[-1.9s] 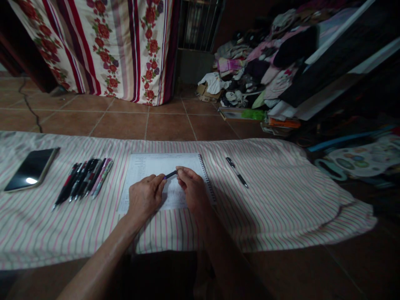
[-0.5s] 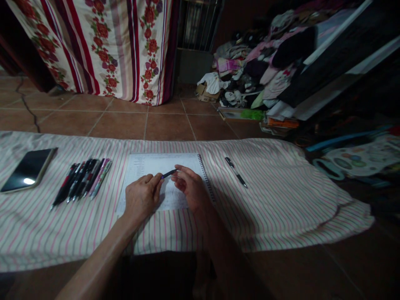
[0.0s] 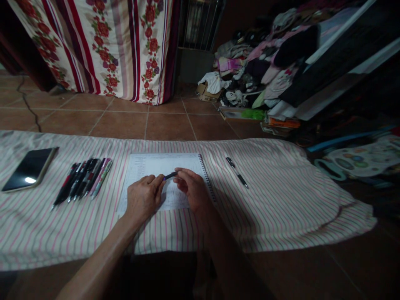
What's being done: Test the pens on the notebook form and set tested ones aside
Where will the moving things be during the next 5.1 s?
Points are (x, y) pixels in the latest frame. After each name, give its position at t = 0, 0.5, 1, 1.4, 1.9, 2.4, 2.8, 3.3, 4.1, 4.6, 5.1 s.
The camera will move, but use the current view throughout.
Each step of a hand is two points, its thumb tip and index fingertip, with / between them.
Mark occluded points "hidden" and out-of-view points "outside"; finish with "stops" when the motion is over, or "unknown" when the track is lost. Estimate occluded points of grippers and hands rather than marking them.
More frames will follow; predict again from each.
small dark pen tip cone: hidden hidden hidden hidden hidden hidden (180, 173) (184, 173) (191, 175) stops
right hand: (178, 170)/(176, 170) (177, 170)/(176, 174) (179, 169)/(177, 175) (180, 170)/(177, 171) (180, 169)/(179, 173) (182, 169)/(180, 172) (184, 169)/(182, 170) (188, 169)/(185, 170) (192, 174)/(188, 173) stops

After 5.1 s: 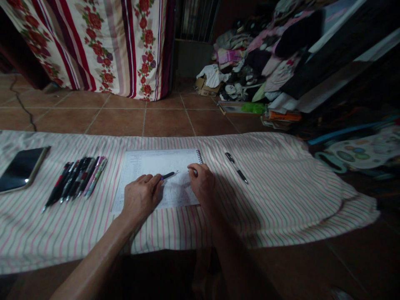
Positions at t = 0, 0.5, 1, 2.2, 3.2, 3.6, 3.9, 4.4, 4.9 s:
right hand: (192, 170)/(188, 168) (195, 172)/(187, 168) (198, 174)/(189, 168) (196, 173)/(186, 169) (195, 169)/(187, 163) (182, 168)/(178, 168) (176, 169)/(174, 174) (174, 171)/(174, 175) (170, 171)/(170, 178)

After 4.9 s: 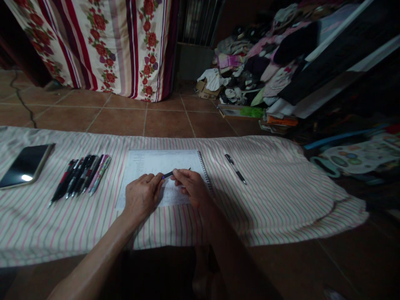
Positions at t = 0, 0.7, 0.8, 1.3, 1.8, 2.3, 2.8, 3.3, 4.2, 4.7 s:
right hand: (173, 170)/(173, 177) (169, 171)/(170, 177) (169, 171)/(169, 176) (167, 171)/(170, 179) (167, 171)/(168, 176) (168, 170)/(169, 173) (167, 173)/(169, 170) (167, 173)/(167, 171) (166, 172)/(169, 179) (166, 171)/(169, 178)

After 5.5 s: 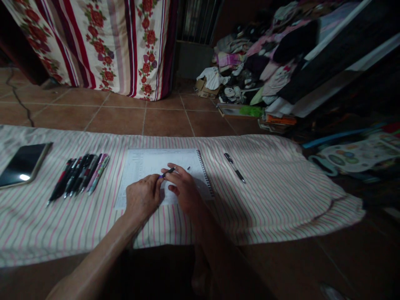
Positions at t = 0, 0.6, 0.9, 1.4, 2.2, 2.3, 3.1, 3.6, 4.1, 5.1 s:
purple pen: (162, 177) (161, 177) (161, 177) (161, 177) (160, 178) (160, 178) (159, 178) (158, 179) (157, 179) (155, 181)
black pen grip section: (169, 172) (169, 171) (168, 172) (169, 172) (170, 172) (170, 172) (169, 172) (169, 172) (169, 172) (178, 168)
right hand: (166, 172)/(167, 167) (168, 170)/(169, 166) (169, 171)/(171, 166) (171, 171)/(172, 165) (174, 169)/(175, 166) (174, 170)/(175, 166) (173, 169)/(174, 165) (173, 168)/(173, 166) (172, 168)/(173, 166) (182, 165)/(183, 162)

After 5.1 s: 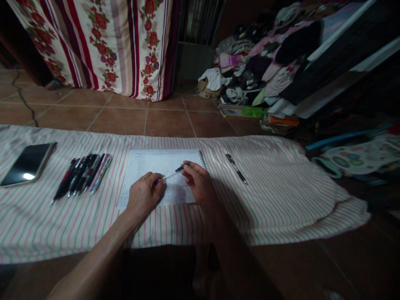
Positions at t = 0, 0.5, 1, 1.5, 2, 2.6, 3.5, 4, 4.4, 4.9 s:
black pen grip section: (180, 168) (186, 167) (199, 164) (195, 161) (196, 163) stops
right hand: (184, 165)/(184, 163) (190, 164)/(191, 161) (201, 161)/(205, 158) (199, 161)/(202, 160) (198, 166)/(199, 164) (199, 170)/(198, 169) (177, 166)/(176, 171) (165, 170)/(166, 176) (167, 168)/(165, 172) (169, 169)/(167, 172)

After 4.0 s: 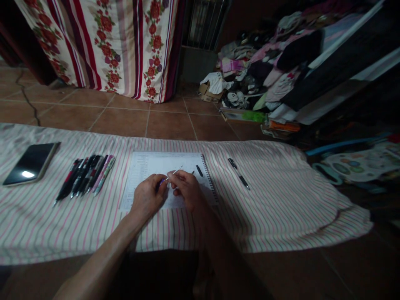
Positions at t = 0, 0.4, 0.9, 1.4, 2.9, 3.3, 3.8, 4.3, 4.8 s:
purple pen: (161, 182) (162, 181) (162, 181) (160, 182) (154, 182) (150, 181) (151, 181) (155, 183) (154, 182)
thin ink refill: (174, 172) (173, 173) (175, 174) (177, 172) (167, 173) (154, 175) (159, 177) stops
left hand: (165, 182)/(167, 180) (166, 181)/(166, 178) (166, 181)/(168, 178) (162, 183)/(164, 182) (153, 185)/(156, 181) (150, 181)/(154, 178) (151, 181)/(155, 179) (154, 183)/(161, 182) (155, 183)/(161, 182)
right hand: (169, 173)/(169, 180) (171, 172)/(168, 176) (173, 172)/(170, 175) (178, 169)/(176, 171) (167, 176)/(168, 174) (165, 178)/(166, 175) (164, 179)/(163, 180) (164, 178)/(163, 180) (160, 185)/(163, 185)

